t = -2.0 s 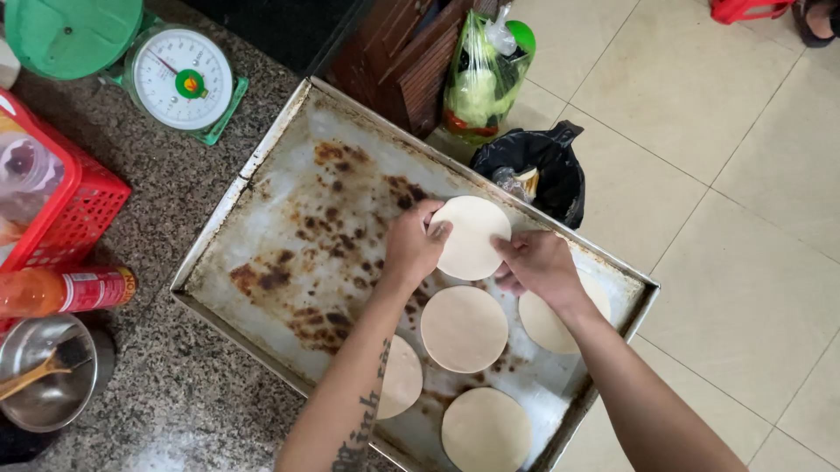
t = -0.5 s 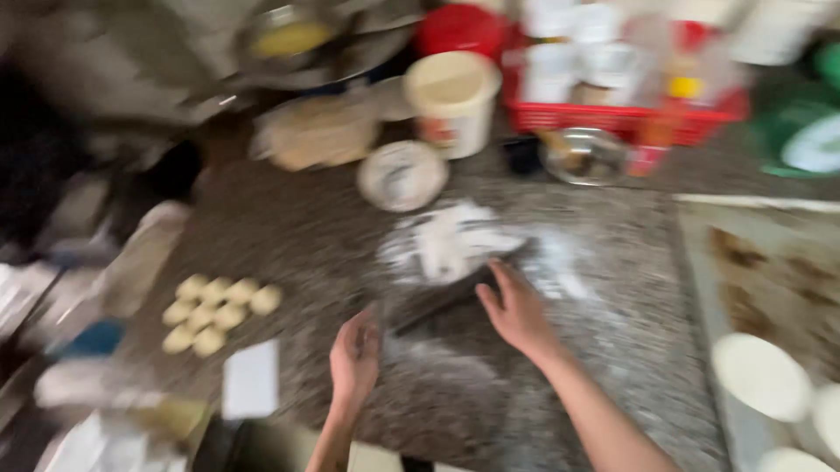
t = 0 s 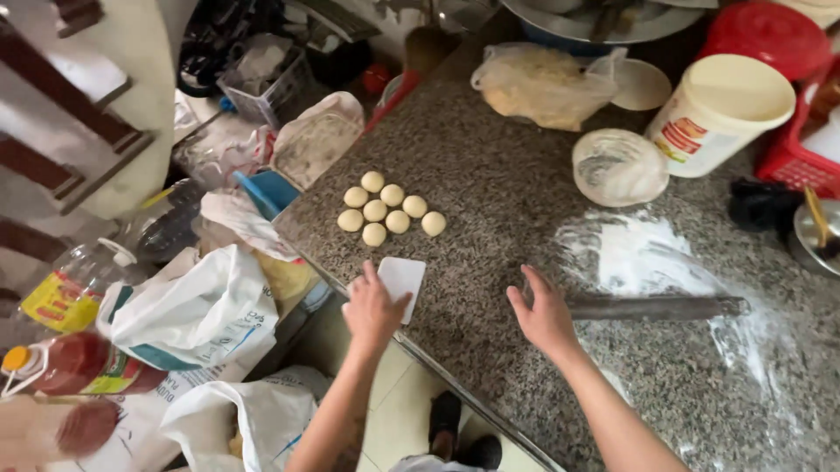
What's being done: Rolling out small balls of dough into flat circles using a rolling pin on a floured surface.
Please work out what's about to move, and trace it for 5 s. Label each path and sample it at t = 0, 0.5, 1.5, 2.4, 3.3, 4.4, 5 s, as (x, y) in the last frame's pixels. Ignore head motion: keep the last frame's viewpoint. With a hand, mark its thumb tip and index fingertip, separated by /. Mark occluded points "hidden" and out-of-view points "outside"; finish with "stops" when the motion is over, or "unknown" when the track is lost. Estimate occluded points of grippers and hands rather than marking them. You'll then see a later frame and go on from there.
white plastic dough scraper: (400, 287) (408, 270) (363, 274) (406, 265) (429, 256) (408, 242) (365, 271)
small dough ball: (398, 222) (398, 222) (398, 222) (491, 208) (522, 193) stops
small piece of dough: (374, 235) (374, 235) (374, 235) (374, 235) (437, 198) (452, 202) (452, 202)
small dough ball: (415, 206) (415, 206) (415, 206) (415, 206) (415, 206) (464, 181) (493, 192)
left hand: (410, 296)/(367, 262) (410, 268)/(400, 269) (359, 279)/(360, 278) (399, 261)/(398, 263) (415, 254)/(418, 252) (397, 232)/(397, 237) (351, 263)/(354, 263)
right hand: (511, 283)/(525, 264) (464, 254)/(475, 242) (433, 233)/(438, 216) (479, 218)/(488, 200) (438, 221)/(441, 201) (454, 191)/(465, 177) (478, 198)/(491, 179)

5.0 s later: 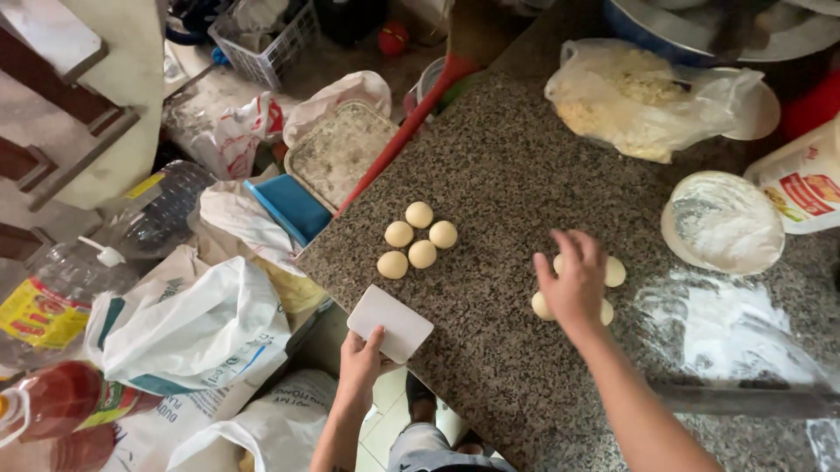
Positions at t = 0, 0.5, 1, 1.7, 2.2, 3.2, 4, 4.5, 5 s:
white plastic dough scraper: (390, 324) (452, 300) (426, 282) stops
dark rolling pin: (742, 400) (742, 400) (742, 400) (762, 415) outside outside outside outside outside
small piece of dough: (543, 304) (543, 304) (536, 293) (626, 447) hidden hidden (771, 423) (769, 428) (768, 432)
left hand: (379, 327)/(380, 322) (460, 285)/(440, 249) (524, 307)/(528, 277) (571, 370)/(597, 393) (698, 408)/(695, 396) outside/(822, 451) (749, 374)/(775, 413) (785, 439)/(795, 428) outside/(824, 394)
right hand: (538, 252)/(556, 231) (642, 299)/(663, 279) (735, 422)/(781, 412) (722, 406)/(725, 377) (824, 470)/outside outside outside outside outside

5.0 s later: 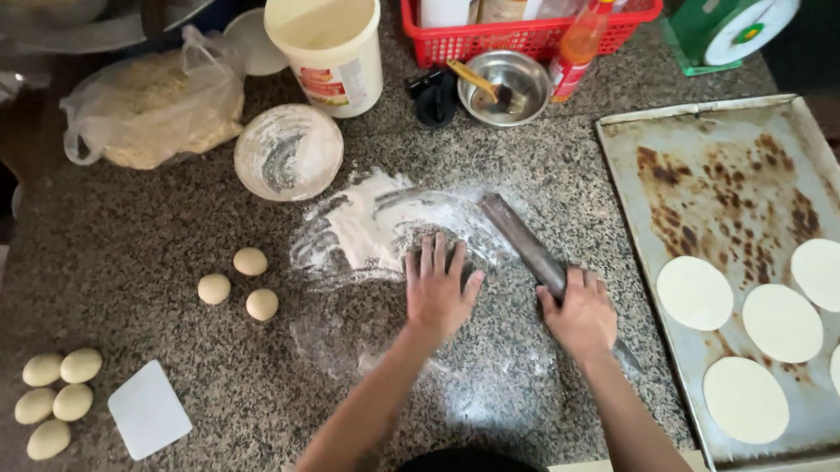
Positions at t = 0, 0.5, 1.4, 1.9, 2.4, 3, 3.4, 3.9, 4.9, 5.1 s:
dark rolling pin: (558, 279) (561, 279) (561, 281) (560, 286) (488, 330) (479, 302) (521, 306) (539, 291) (509, 307) (501, 282)
small piece of dough: (433, 312) (442, 313) hidden hidden (461, 313) (459, 323) (453, 319) (433, 294) (481, 311) (479, 299)
left hand: (483, 270)/(463, 245) (437, 243)/(410, 223) (478, 277)/(463, 263) (495, 267)/(476, 242) (450, 328)/(442, 310) (450, 279)/(436, 247) (437, 317)/(427, 290) (439, 305)/(438, 291) (474, 264)/(459, 229) (465, 225)/(453, 197)
right hand: (540, 291)/(568, 280) (541, 292)/(569, 280) (543, 293)/(570, 279) (540, 297)/(569, 284) (483, 342)/(481, 313) (452, 288)/(470, 254) (514, 324)/(516, 292) (527, 305)/(540, 276) (489, 271)/(506, 237) (487, 238)/(511, 202)

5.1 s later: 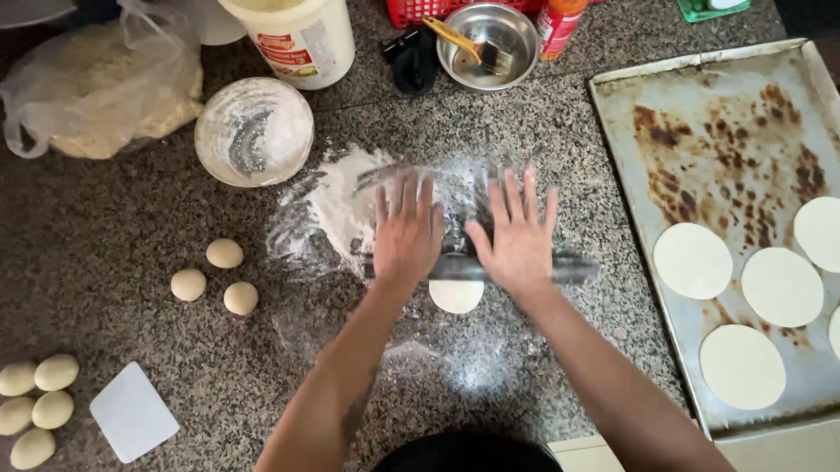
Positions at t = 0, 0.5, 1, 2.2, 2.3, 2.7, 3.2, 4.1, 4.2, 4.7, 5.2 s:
dark rolling pin: (479, 267) (493, 323) (553, 279) (470, 309) (477, 331) (545, 276) (490, 296) (475, 308) (474, 322) (545, 282) (489, 304)
small piece of dough: (455, 286) (450, 310) (471, 320) (450, 297) (455, 295) (455, 301) (451, 301) (451, 301) (452, 293) (456, 306) (458, 298)
left hand: (441, 207)/(429, 177) (402, 327)/(424, 304) (476, 314)/(468, 298) (438, 322)/(434, 282) (430, 352)/(438, 313) (459, 286)/(447, 252) (408, 298)/(411, 267) (436, 305)/(430, 266) (423, 346)/(434, 305) (460, 287)/(440, 268) (415, 306)/(420, 275)
right hand: (464, 221)/(490, 182) (503, 331)/(488, 305) (542, 300)/(556, 266) (454, 323)/(468, 274) (490, 342)/(472, 308) (534, 298)/(551, 264) (487, 313)/(487, 279) (456, 313)/(475, 267) (462, 344)/(469, 305) (536, 303)/(552, 270) (487, 319)/(487, 289)

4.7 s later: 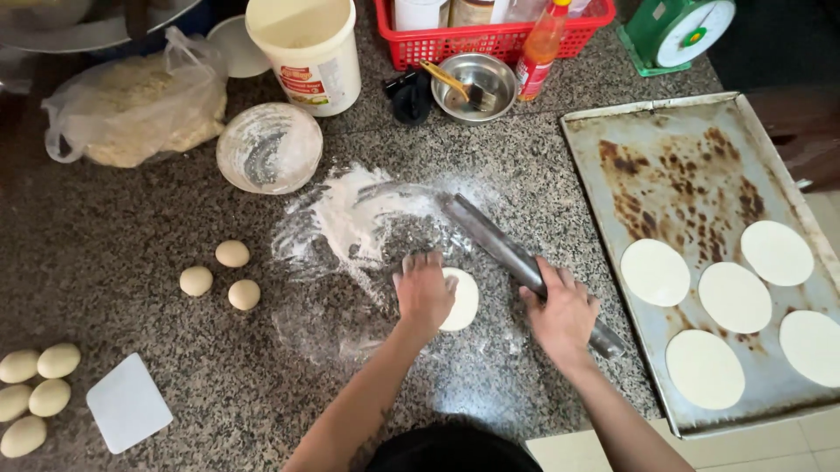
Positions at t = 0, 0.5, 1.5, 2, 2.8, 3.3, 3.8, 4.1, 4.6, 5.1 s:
dark rolling pin: (532, 274) (483, 290) (480, 322) (531, 276) (458, 279) (461, 276) (466, 310) (515, 283) (528, 264) (476, 312)
small piece of dough: (453, 299) (455, 288) (455, 288) (465, 307) (440, 283) (443, 278) (441, 281) (441, 281) (464, 295) (452, 287)
left hand: (457, 282)/(439, 266) (419, 290)/(423, 263) (427, 345)/(445, 310) (472, 295)/(455, 287) (425, 243)/(406, 213) (433, 246)/(420, 217) (434, 334)/(436, 297) (425, 279)/(414, 251) (457, 292)/(448, 292) (426, 304)/(413, 275)
right hand: (524, 292)/(537, 264) (481, 306)/(481, 280) (482, 336)/(467, 297) (520, 293)/(535, 266) (444, 246)/(460, 218) (450, 253)/(467, 220) (463, 326)/(457, 283) (509, 297)/(521, 273) (513, 275)/(527, 248) (466, 309)/(472, 274)

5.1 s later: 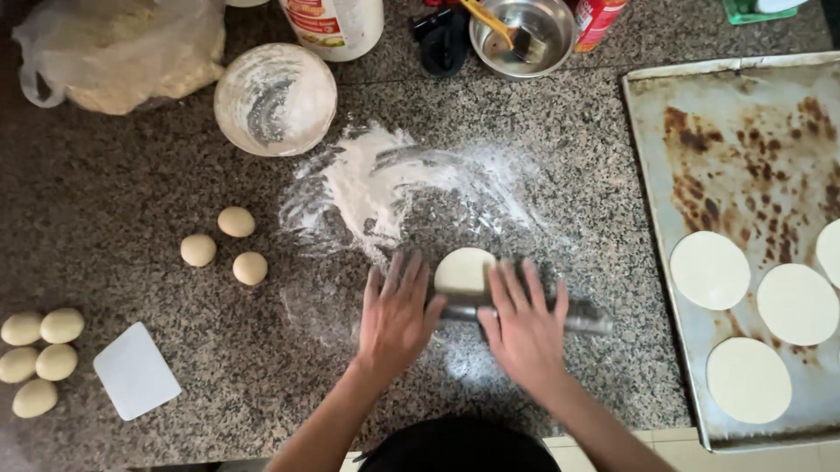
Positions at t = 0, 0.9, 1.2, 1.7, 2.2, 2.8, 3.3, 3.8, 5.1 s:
dark rolling pin: (492, 311) (506, 297) (541, 258) (541, 262) (487, 310) (481, 260) (521, 285) (570, 269) (501, 317)
small piece of dough: (467, 279) (455, 283) (461, 286) (367, 293) (456, 276) (461, 268) (458, 281) (481, 291) (460, 277)
left hand: (437, 298)/(424, 260) (421, 300)/(424, 264) (468, 263)/(451, 243) (369, 300)/(352, 268) (427, 305)/(424, 269) (437, 201)/(423, 168) (428, 289)/(422, 251) (479, 282)/(470, 276) (420, 318)/(441, 287)
right hand: (481, 306)/(491, 266) (506, 314)/(509, 284) (527, 276)/(547, 248) (529, 277)/(548, 252) (488, 323)/(477, 293) (473, 213)/(505, 175) (515, 303)/(520, 273) (550, 285)/(572, 256) (502, 328)/(497, 296)

